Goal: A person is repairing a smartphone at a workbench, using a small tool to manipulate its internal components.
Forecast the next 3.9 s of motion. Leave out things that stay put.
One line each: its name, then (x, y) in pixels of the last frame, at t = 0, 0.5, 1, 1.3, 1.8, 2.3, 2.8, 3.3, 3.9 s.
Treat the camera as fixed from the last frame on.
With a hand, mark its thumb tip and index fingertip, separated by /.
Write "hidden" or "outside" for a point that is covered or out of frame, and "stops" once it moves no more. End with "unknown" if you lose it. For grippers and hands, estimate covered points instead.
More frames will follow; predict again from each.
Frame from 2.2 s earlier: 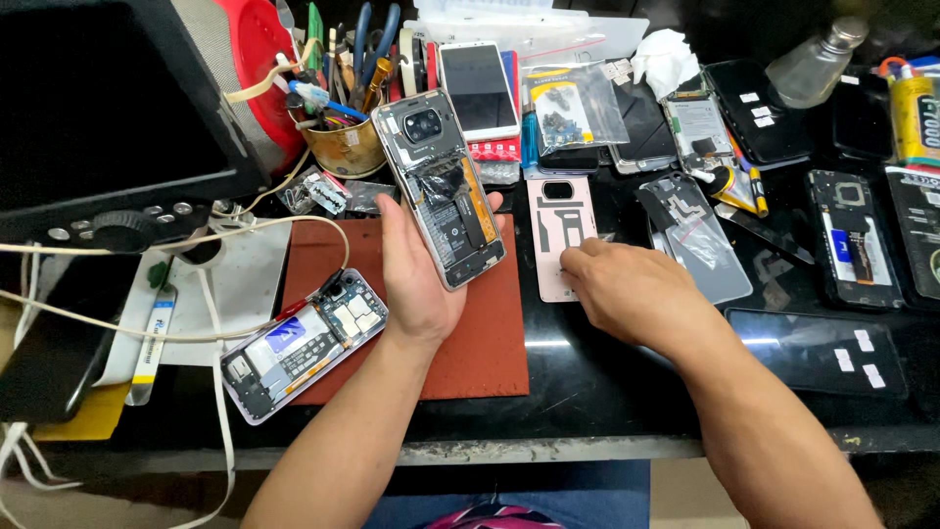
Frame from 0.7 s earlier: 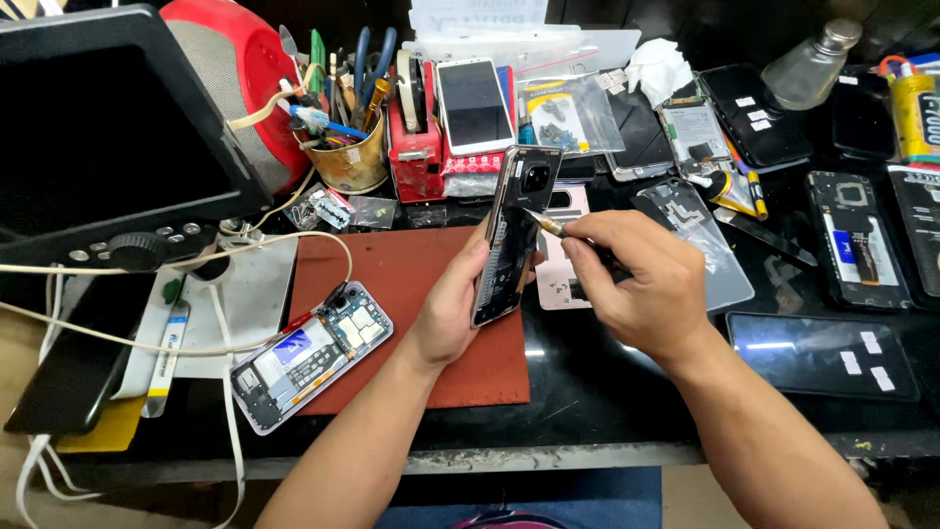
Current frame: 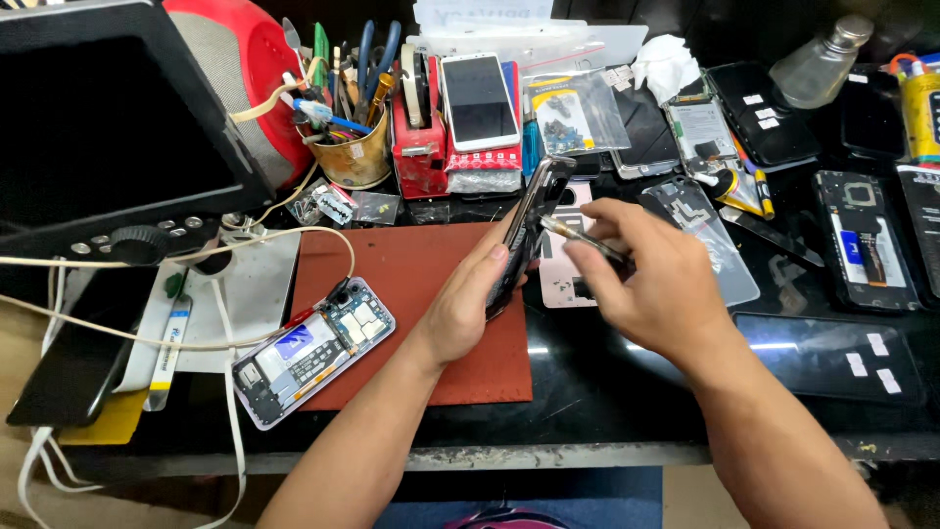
left hand: (500, 251)/(529, 200) (496, 245)/(523, 200) (497, 247)/(521, 201) (497, 244)/(524, 199) (482, 238)/(514, 200) (498, 250)/(525, 204) (497, 248)/(526, 206) (496, 247)/(525, 204) (482, 233)/(514, 200)

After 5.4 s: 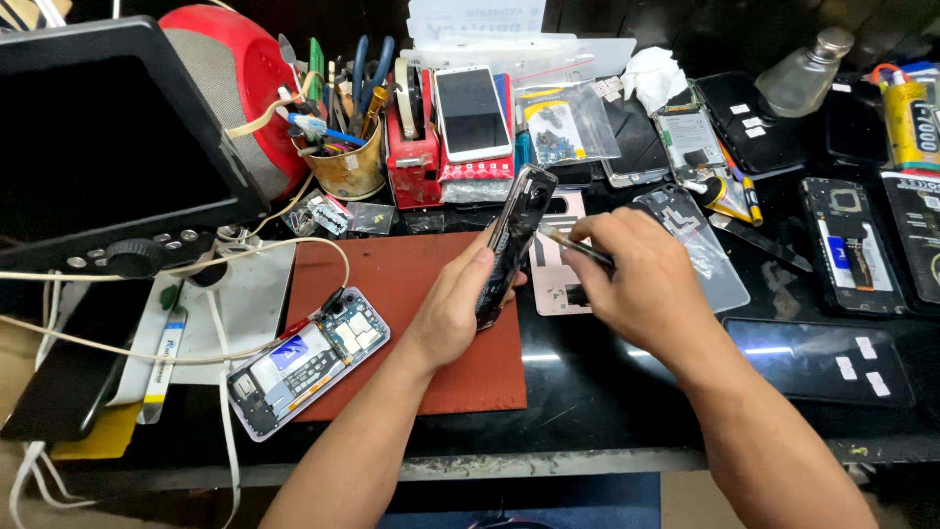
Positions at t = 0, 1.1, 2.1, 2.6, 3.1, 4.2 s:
black smartphone with back cover removed: (514, 245) (507, 244) (496, 237) (499, 239) (514, 248) (508, 246)
small precision screwdriver: (580, 248) (574, 246) (581, 220) (586, 220) (593, 234) (581, 224)
left hand: (486, 249)/(517, 208) (480, 244)/(507, 209) (462, 233)/(501, 210) (467, 239)/(502, 208) (488, 251)/(524, 224) (479, 251)/(512, 218)
right hand: (569, 253)/(571, 235) (568, 254)/(572, 225) (586, 219)/(582, 212) (588, 218)/(588, 211) (582, 238)/(584, 219) (592, 224)/(588, 214)

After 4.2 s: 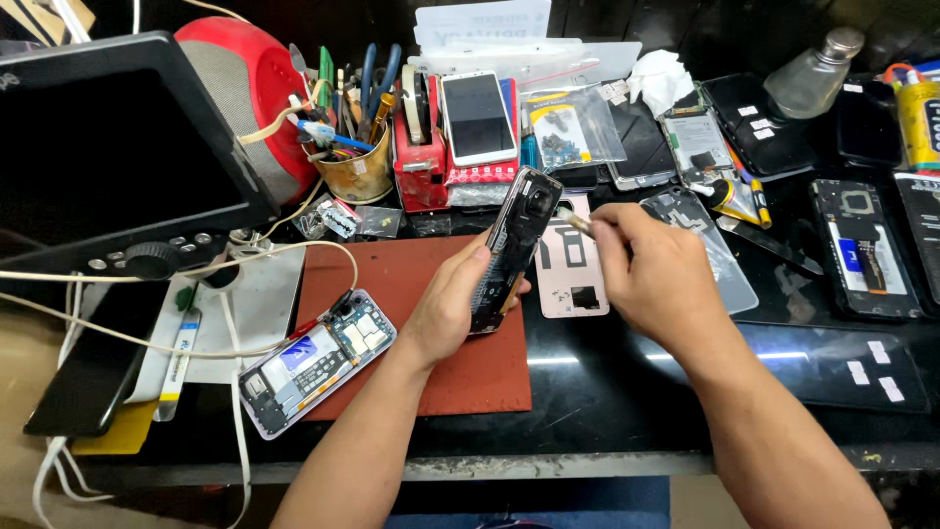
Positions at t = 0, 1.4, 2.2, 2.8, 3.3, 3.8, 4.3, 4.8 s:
black smartphone with back cover removed: (514, 250) (515, 253) (522, 257) (521, 257) (519, 259) (518, 257) (488, 240) (491, 233)
small precision screwdriver: (587, 228) (600, 236) (599, 241) (594, 238) (586, 234) (584, 231) (602, 234) (573, 242)
left hand: (485, 254)/(518, 222) (486, 252)/(520, 224) (495, 255)/(533, 231) (495, 256)/(531, 229) (495, 257)/(533, 234) (490, 258)/(526, 231) (457, 235)/(494, 209) (458, 236)/(488, 209)
right hand: (598, 228)/(594, 218) (593, 234)/(594, 224) (588, 245)/(589, 225) (590, 246)/(593, 221) (593, 238)/(586, 226) (594, 232)/(591, 225) (604, 244)/(604, 218) (577, 252)/(586, 256)

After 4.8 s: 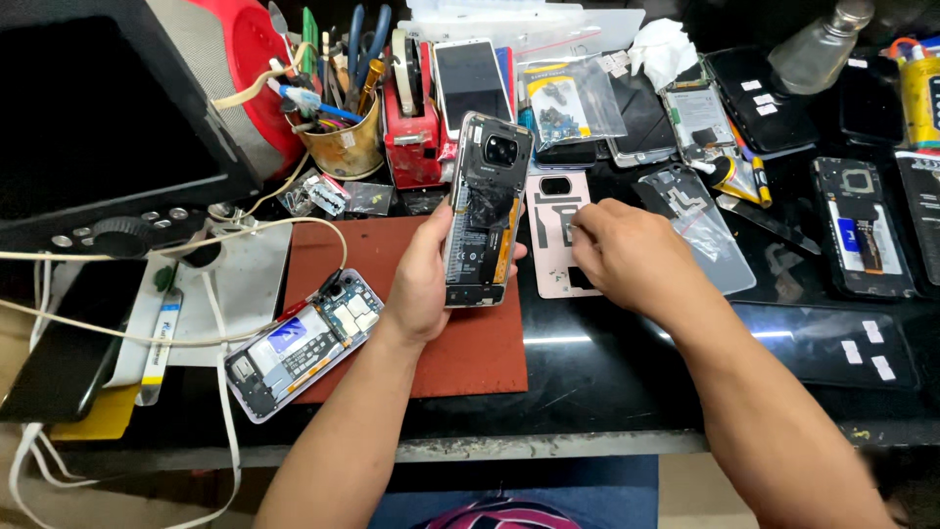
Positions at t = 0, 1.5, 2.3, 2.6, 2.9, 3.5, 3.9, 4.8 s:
black smartphone with back cover removed: (486, 210) (510, 232) (524, 233) (518, 233) (507, 234) (515, 236) (514, 239) (520, 249)
small precision screwdriver: (570, 220) (573, 205) (582, 211) (582, 213) (578, 211) (580, 212) (586, 218) (601, 207)
left hand: (452, 214)/(484, 186) (485, 235)/(510, 194) (501, 242)/(530, 199) (503, 238)/(535, 197) (496, 229)/(523, 189) (502, 235)/(530, 199) (498, 242)/(528, 207) (498, 243)/(526, 215)
right hand: (575, 231)/(583, 235) (585, 223)/(578, 209) (606, 213)/(591, 192) (589, 215)/(588, 197) (564, 215)/(582, 179) (603, 206)/(591, 187) (581, 225)/(583, 198) (599, 206)/(597, 194)

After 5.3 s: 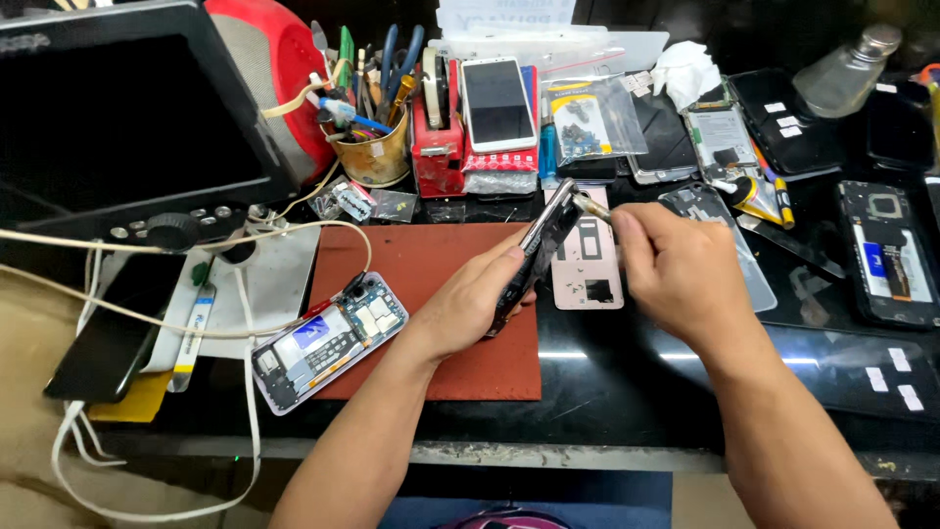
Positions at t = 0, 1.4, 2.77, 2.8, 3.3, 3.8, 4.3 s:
small precision screwdriver: (602, 215) (619, 226) (623, 222) (623, 222) (621, 221) (610, 217) (610, 218)
right hand: (626, 218)/(616, 217) (605, 231)/(620, 201) (619, 221)/(617, 208) (620, 221)/(617, 207) (616, 225)/(614, 206) (628, 219)/(623, 203) (624, 221)/(614, 210)

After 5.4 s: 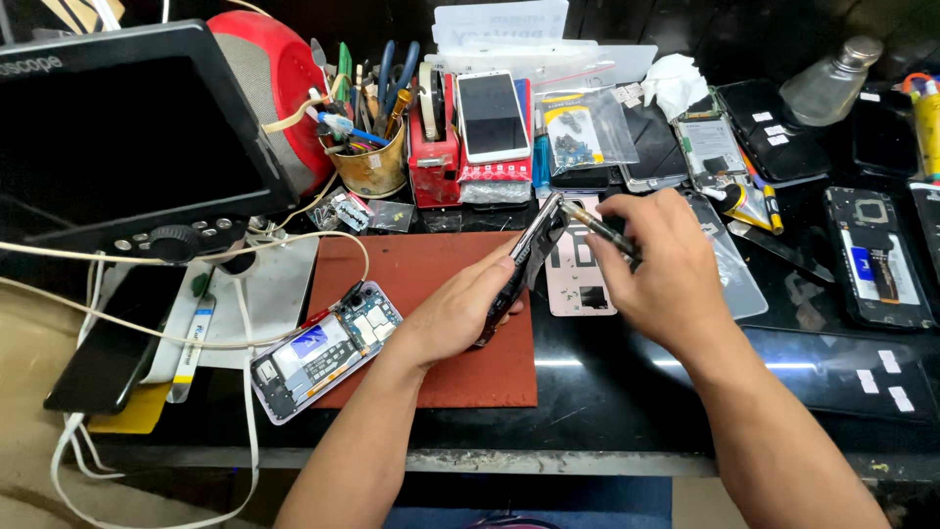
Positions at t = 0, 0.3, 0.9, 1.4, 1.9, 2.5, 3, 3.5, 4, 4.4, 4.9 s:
right hand: (594, 235)/(604, 208) (594, 238)/(603, 205) (611, 222)/(603, 207) (597, 225)/(594, 211) (603, 225)/(600, 214) (611, 224)/(605, 213) (612, 222)/(601, 217) (604, 225)/(605, 214) stops

